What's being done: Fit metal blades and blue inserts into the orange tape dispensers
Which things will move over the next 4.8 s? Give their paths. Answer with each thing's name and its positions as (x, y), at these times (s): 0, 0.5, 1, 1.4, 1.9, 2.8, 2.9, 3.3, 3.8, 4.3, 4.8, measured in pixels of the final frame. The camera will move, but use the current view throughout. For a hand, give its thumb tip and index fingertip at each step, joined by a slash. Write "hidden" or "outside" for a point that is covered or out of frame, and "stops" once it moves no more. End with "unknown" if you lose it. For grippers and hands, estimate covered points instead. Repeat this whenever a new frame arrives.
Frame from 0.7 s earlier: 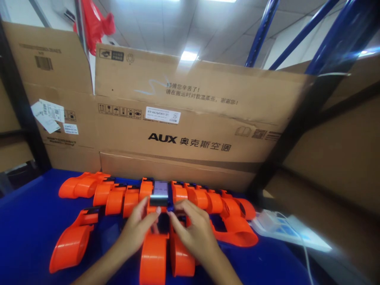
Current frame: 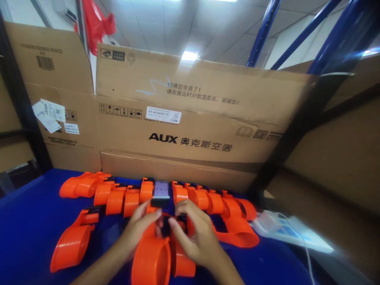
orange tape dispenser: (152, 252) (153, 257) (154, 261) (148, 255) (129, 216) (134, 219) (134, 219) (141, 225) (151, 233) (155, 240) (155, 229)
small blue insert: (170, 221) (167, 221) (167, 213) (157, 211) (122, 181) (126, 183) (127, 182) (133, 190) (143, 200) (148, 208) (140, 200)
large blue plastic cover: (111, 236) (111, 236) (111, 236) (111, 236) hidden hidden hidden hidden (173, 206) (180, 217) (178, 202)
left hand: (162, 208)/(163, 203) (167, 233)/(171, 200) (168, 223)/(172, 204) (158, 207)/(162, 197) (126, 176)/(138, 176) (131, 178)/(141, 175) (130, 178)/(140, 174) unknown
right hand: (175, 214)/(177, 216) (173, 212)/(173, 202) (168, 212)/(175, 212) (169, 211)/(170, 197) (129, 281)/(125, 283) (132, 267)/(131, 262) (140, 262)/(133, 255) (156, 236)/(149, 231) (185, 206)/(185, 198) (190, 198)/(169, 196) (180, 207)/(177, 192)

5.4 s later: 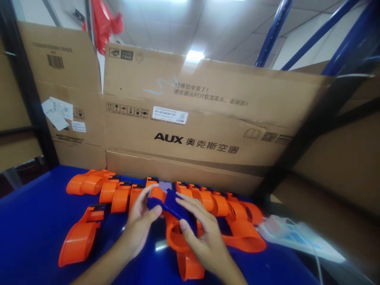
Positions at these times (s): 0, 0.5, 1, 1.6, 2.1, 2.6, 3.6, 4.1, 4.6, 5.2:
orange tape dispenser: (175, 222) (176, 211) (178, 202) (176, 202) (185, 221) (183, 209) (92, 221) (44, 227) stops
small blue insert: (153, 203) (152, 215) hidden hidden hidden hidden hidden hidden hidden hidden
large blue plastic cover: (178, 207) (183, 209) (177, 215) (175, 215) (183, 207) (177, 187) hidden hidden hidden hidden
orange tape dispenser: (94, 182) (94, 182) (94, 182) (94, 182) (94, 182) (94, 182) (94, 182) (94, 182) (109, 184) (141, 187)
left hand: (160, 204)/(154, 186) (162, 216)/(154, 186) (160, 210)/(155, 189) (158, 206)/(152, 190) (159, 218)/(160, 189) (163, 208)/(163, 188) unknown
right hand: (181, 217)/(177, 197) (188, 219)/(188, 193) (184, 224)/(187, 206) (180, 225)/(184, 204) (199, 211)/(192, 196) (182, 223)/(189, 203) (201, 227)/(188, 212) (209, 225)/(191, 218) (212, 220)/(194, 216) (206, 205)/(201, 189)

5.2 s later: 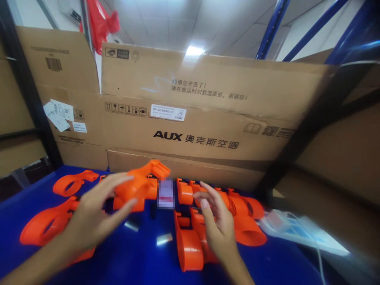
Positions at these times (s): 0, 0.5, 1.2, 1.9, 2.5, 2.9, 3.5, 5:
orange tape dispenser: (138, 184) (194, 247) (151, 200) (150, 201) (150, 202) (164, 234) (165, 237) (175, 238)
metal blade: (164, 239) (164, 239) (164, 239) (177, 226) (189, 214) (193, 196) (191, 197) (174, 198)
left hand: (131, 200)/(131, 177) (175, 248)/(181, 218) (150, 183)/(152, 187) unknown
right hand: (204, 200)/(200, 185) (198, 198)/(191, 194) (189, 208)/(183, 203) (162, 250)/(159, 242) (184, 213)/(183, 219) (192, 196)/(191, 199) (191, 197)/(189, 200) (182, 212)/(176, 206)

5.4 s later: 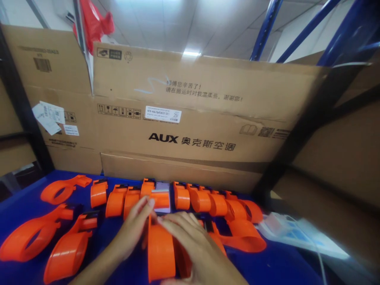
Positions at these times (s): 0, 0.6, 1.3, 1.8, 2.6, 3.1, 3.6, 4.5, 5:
orange tape dispenser: (160, 241) (181, 224) (171, 236) (155, 242) (156, 243) (168, 254) (167, 255) (137, 235) (127, 227)
metal blade: (160, 192) (182, 182) (175, 183) (162, 188) (164, 193) (171, 205) (170, 206) (146, 187) (138, 181)
black plastic insert: hidden (146, 225) hidden hidden (190, 207) (175, 213) (172, 212) (146, 193) (139, 185)
left hand: (153, 198)/(157, 208) (129, 234)/(141, 229) (160, 216)/(169, 217) (149, 197)/(168, 206) (155, 204)/(164, 213) (169, 219)/(175, 212) (170, 222)/(176, 213) (150, 197)/(147, 196) (141, 192)/(140, 189)
right hand: outside/(161, 220) (177, 256)/(180, 207) (167, 278)/(170, 215) outside/(153, 226) (189, 213)/(186, 200) (184, 220)/(177, 207) (183, 222)/(176, 206) (165, 264)/(163, 283) (145, 256)/(135, 220)

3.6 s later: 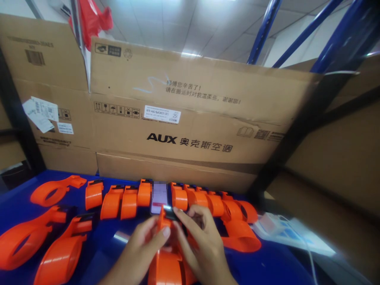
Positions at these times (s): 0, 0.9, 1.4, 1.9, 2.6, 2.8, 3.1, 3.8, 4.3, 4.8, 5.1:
orange tape dispenser: (166, 258) (135, 238) (124, 230) (133, 240) (125, 228) (125, 228) (130, 233) (134, 244) (148, 269) (152, 270) (150, 263)
metal blade: (169, 207) (144, 189) (136, 182) (146, 189) (135, 181) (134, 180) (140, 185) (144, 191) (161, 207) (162, 211) (159, 206)
black plastic insert: (170, 214) (143, 194) (136, 186) (146, 194) (135, 185) (134, 185) (140, 189) (142, 195) (158, 213) (160, 217) (158, 212)
small blue insert: hidden hidden hidden hidden hidden hidden hidden hidden hidden (210, 226) (176, 206)
left hand: (169, 225)/(174, 215) (149, 199)/(145, 198) (139, 194)/(138, 190) (147, 200)/(143, 187) (138, 191)/(136, 190) (137, 191)/(135, 189) (142, 196)/(138, 187) (148, 203)/(146, 199) (164, 221)/(161, 209) (166, 222)/(164, 213) (163, 218)/(161, 209)
right hand: (182, 224)/(175, 208) (164, 268)/outside (143, 259)/(133, 223) (134, 254)/(121, 234) outside/(114, 275) outside/(121, 271) outside/(127, 263) outside (231, 269)/(230, 261) (216, 234)/(213, 217) (179, 203)/(175, 202)

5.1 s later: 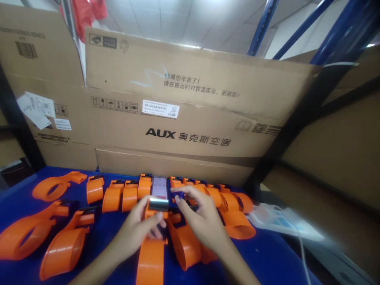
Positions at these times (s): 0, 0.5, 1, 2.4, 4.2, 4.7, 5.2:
orange tape dispenser: (151, 251) (155, 247) (153, 245) (155, 258) (122, 221) (124, 224) hidden
small blue insert: (176, 198) (171, 209) (166, 206) (161, 219) (114, 177) (117, 179) hidden
left hand: (164, 210)/(162, 201) (164, 208)/(162, 202) (160, 205)/(159, 199) (168, 229)/(171, 206) (115, 178)/(129, 170) (117, 179)/(129, 171) unknown
right hand: (179, 195)/(174, 195) (175, 209)/(174, 211) (175, 214)/(167, 204) (165, 217)/(172, 214) (136, 260)/(134, 258) (131, 281)/(138, 267) (134, 261)/(130, 251)

